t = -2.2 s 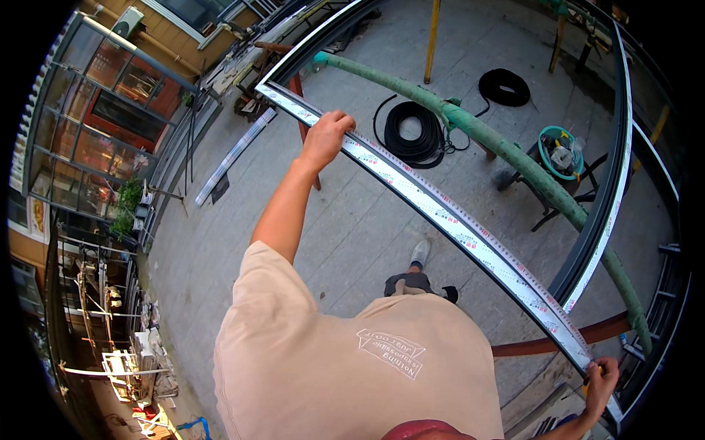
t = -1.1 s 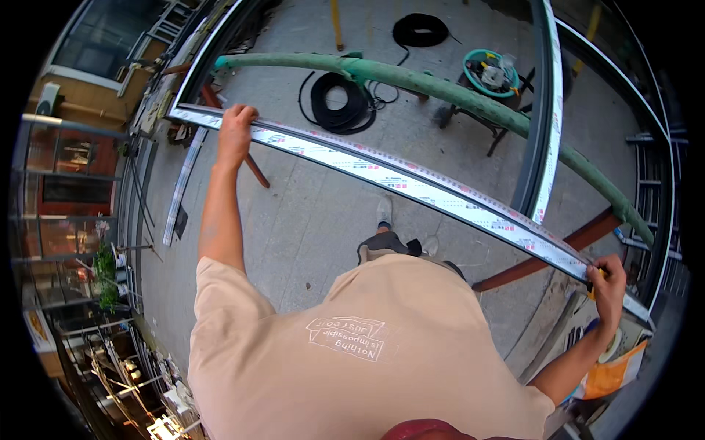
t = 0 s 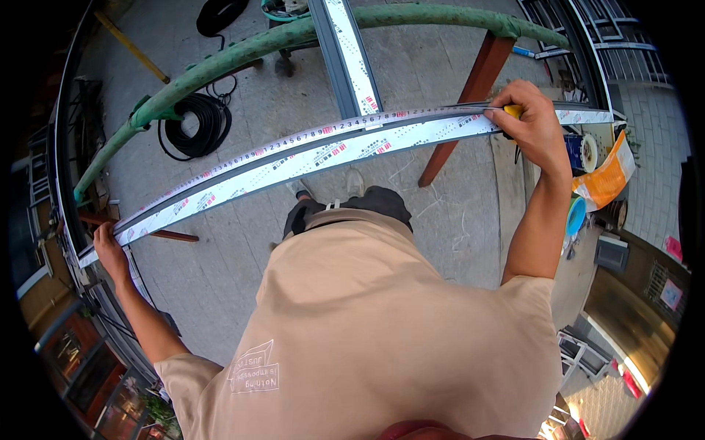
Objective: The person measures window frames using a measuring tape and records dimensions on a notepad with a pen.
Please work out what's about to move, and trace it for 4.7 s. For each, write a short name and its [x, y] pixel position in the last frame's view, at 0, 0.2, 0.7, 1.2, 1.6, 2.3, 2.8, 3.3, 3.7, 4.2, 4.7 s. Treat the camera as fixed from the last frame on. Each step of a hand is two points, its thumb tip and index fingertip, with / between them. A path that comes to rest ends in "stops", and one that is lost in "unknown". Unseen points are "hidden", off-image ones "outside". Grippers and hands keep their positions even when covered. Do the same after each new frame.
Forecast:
yellow tape measure: [512, 111] [512, 111] [512, 112] [512, 111] [512, 111] [512, 111] [512, 111] [511, 110] [509, 111] [508, 109] [509, 129]

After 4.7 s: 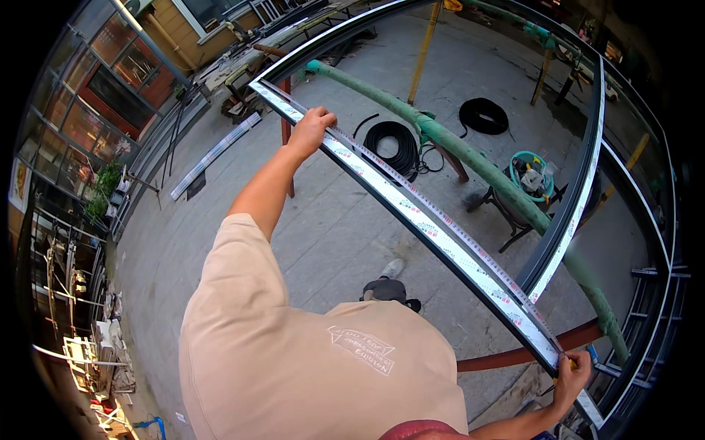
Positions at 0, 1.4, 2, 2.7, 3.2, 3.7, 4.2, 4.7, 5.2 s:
left hand: [327, 128]/[333, 125] [327, 124]/[331, 122] [314, 114]/[322, 111] stops

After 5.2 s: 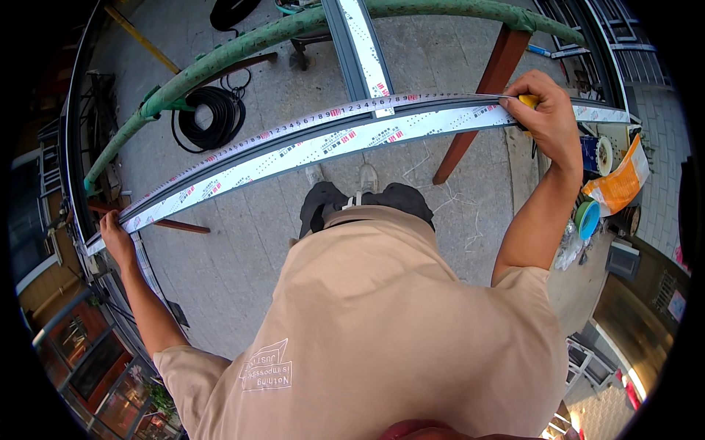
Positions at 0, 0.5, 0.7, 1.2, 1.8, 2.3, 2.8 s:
yellow tape measure: [528, 101] [526, 100] [525, 100] [526, 100] [519, 109] [519, 116] [504, 161]
left hand: [114, 220]/[114, 212] [114, 220]/[114, 212] [113, 219]/[114, 212] [113, 218]/[114, 210] [123, 215]/[124, 209] [124, 212]/[124, 205] [104, 247]/[101, 239]
right hand: [508, 102]/[513, 99] [508, 102]/[513, 99] [508, 102]/[512, 97] [507, 103]/[513, 98] [516, 97]/[522, 96] [518, 98]/[523, 97] [521, 118]/[525, 116]

